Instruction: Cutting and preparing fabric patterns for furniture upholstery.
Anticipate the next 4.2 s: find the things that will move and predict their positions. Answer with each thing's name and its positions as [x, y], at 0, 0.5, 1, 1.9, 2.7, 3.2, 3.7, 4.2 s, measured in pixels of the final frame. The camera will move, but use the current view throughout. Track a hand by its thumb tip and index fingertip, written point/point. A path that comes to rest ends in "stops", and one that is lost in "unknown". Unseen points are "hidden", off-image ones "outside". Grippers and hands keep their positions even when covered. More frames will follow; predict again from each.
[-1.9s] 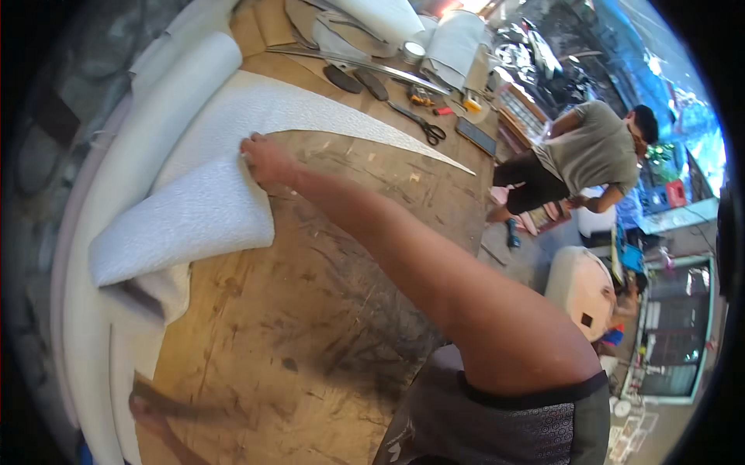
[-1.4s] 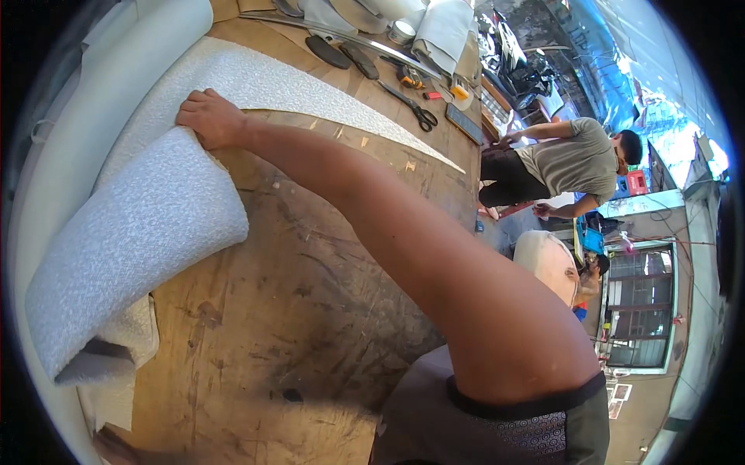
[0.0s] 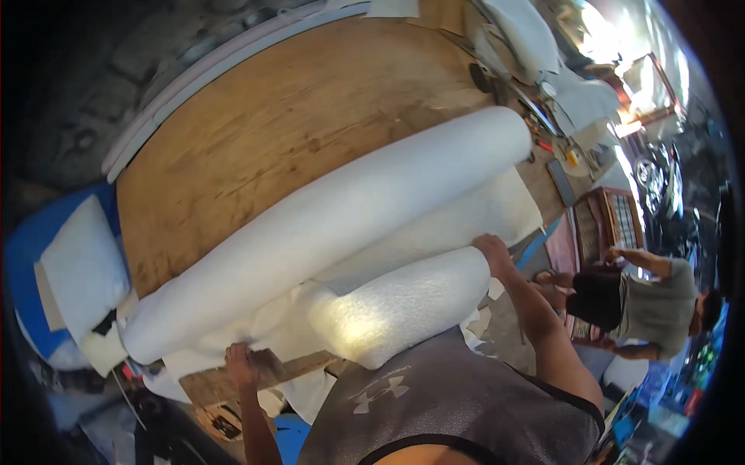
roll of white textured fabric: [332, 227] [300, 238] [252, 137] [211, 92] [205, 109] [195, 116] [242, 87] [298, 72]
cut white fabric pattern piece: [396, 308] [393, 308] [406, 314] [386, 255] [321, 139] stops
left hand: [244, 350]/[242, 345] [270, 282]/[221, 262] [274, 153]/[262, 105] [294, 290]/[282, 280] [199, 367]/[205, 364] [207, 369]/[211, 373] [247, 354]/[245, 359] [364, 288]/[346, 285]
right hand: [474, 258]/[473, 245] [475, 257]/[476, 247] [477, 261]/[480, 252] [467, 197]/[461, 189] [516, 230]/[521, 235] [528, 225]/[523, 231] [538, 226]/[543, 217] [541, 232]/[539, 227]

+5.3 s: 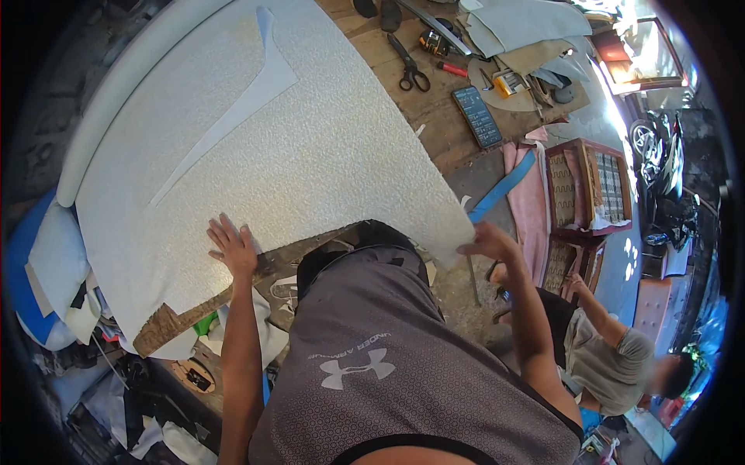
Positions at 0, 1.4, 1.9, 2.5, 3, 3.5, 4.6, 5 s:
cut white fabric pattern piece: [204, 99] [204, 99] [207, 114] [185, 122] [252, 20] [162, 44] [235, 178] [229, 176]
right hand: [465, 252]/[468, 247] [354, 108]/[352, 93] [281, 93]/[287, 84] [155, 145]/[154, 130] unknown

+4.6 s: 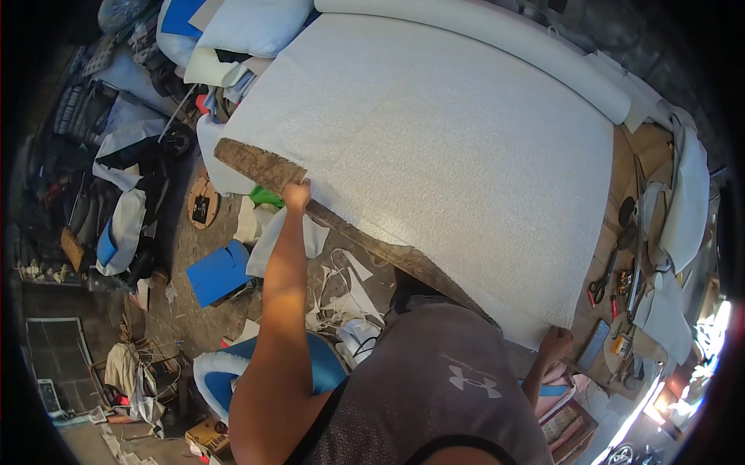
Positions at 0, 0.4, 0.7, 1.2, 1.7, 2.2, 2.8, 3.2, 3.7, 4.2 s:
cut white fabric pattern piece: [454, 186] [456, 179] [494, 194] [498, 192] [496, 196] [523, 268] [516, 159] [515, 157] [512, 168] [507, 177]
left hand: [306, 180]/[301, 188] [301, 186]/[296, 191] [312, 178]/[299, 175] [337, 169]/[319, 167] [331, 168]/[330, 173] [279, 122]/[293, 119] [412, 55]/[408, 49] [358, 138]/[344, 134] [341, 145]/[336, 151] [343, 163]/[340, 171]
right hand: [559, 329]/[563, 329] [560, 333]/[561, 335] [554, 333]/[558, 334] [557, 313]/[568, 317] [557, 309]/[572, 309] [629, 331]/[638, 319] [660, 173]/[647, 164] [552, 255]/[560, 258] [551, 263]/[564, 259] [552, 265]/[565, 266]

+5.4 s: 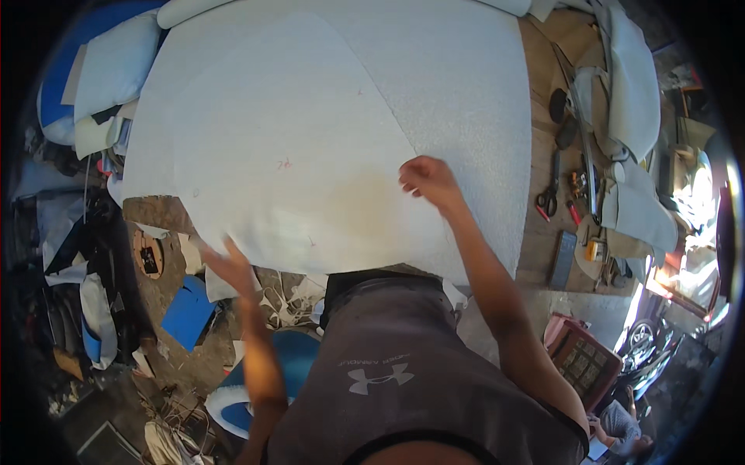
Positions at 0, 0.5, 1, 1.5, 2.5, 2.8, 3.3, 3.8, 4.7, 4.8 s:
cut white fabric pattern piece: [297, 163] [301, 165] [328, 128] [382, 106] [372, 119] [375, 120] [379, 127] [373, 127] stops
left hand: [228, 231]/[210, 232] [342, 269]/[353, 271] [298, 225]/[296, 234] [243, 101]/[241, 106] [224, 152]/[215, 144] [225, 156]/[217, 150] [226, 153]/[216, 148] [220, 162]/[210, 154] [221, 170]/[212, 163] [224, 165]/[213, 160]
right hand: [403, 176]/[400, 173] [344, 57]/[359, 59] outside [469, 190]/[460, 189] [473, 235]/[481, 230] [476, 238]/[485, 235] [475, 241]/[484, 238] [482, 248]/[485, 243] [487, 249]/[491, 245] [488, 248]/[491, 244]

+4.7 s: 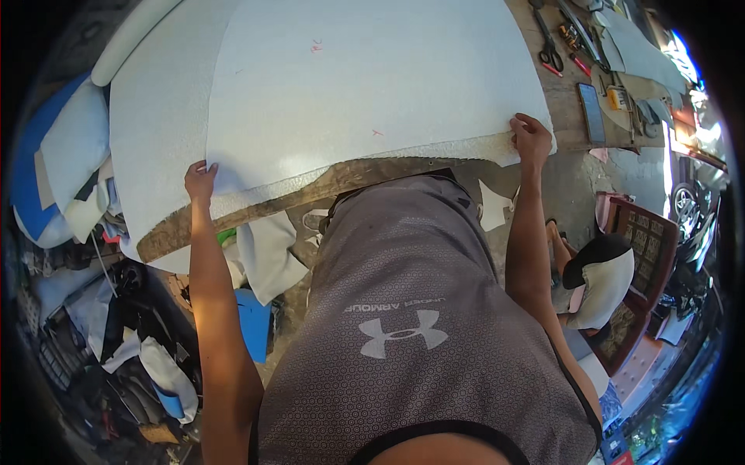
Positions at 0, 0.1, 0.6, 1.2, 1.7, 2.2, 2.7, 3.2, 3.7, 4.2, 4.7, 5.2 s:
cut white fabric pattern piece: [349, 64] [349, 64] [351, 65] [355, 66] [367, 57] [361, 65] stops
left hand: [215, 162]/[203, 162] [216, 156]/[204, 158] [216, 141]/[205, 142] [329, 130]/[317, 103] [349, 131]/[337, 100] [358, 118]/[335, 92] [366, 122]/[338, 95] [370, 123]/[341, 98] [288, 95]/[261, 82] [280, 99]/[254, 89] [271, 104]/[247, 93] [278, 100]/[246, 93]
right hand: [515, 121]/[517, 118] [515, 120]/[516, 117] [505, 115]/[507, 108] [502, 115]/[506, 105] [519, 110]/[527, 106] [445, 127]/[444, 109] [368, 55]/[362, 32] [293, 58]/[279, 43] [352, 33]/[349, 12] outside outside [450, 43]/[461, 23]

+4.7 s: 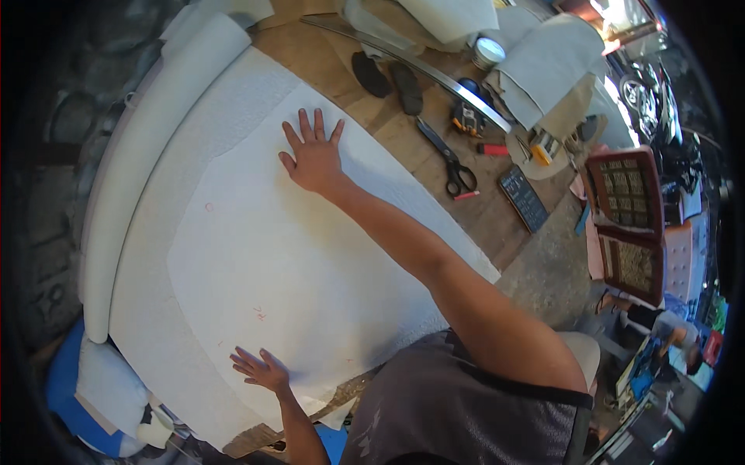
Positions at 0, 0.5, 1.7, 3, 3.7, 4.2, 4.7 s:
dark gray oblong weight: [406, 88] [406, 88] [406, 88] [386, 95] [306, 139] stops
black oval weight: [370, 74] [370, 74] [370, 74] [370, 74] [376, 60] [249, 291] [231, 371]
left hand: [262, 352]/[239, 349] [264, 344]/[237, 347] [287, 354]/[253, 352] unknown
right hand: [288, 155]/[291, 124] [359, 263]/[356, 231] [402, 228]/[401, 197] [381, 103]/[391, 91] [377, 72]/[386, 64] [279, 280]/[254, 282] [237, 355]/[230, 360]

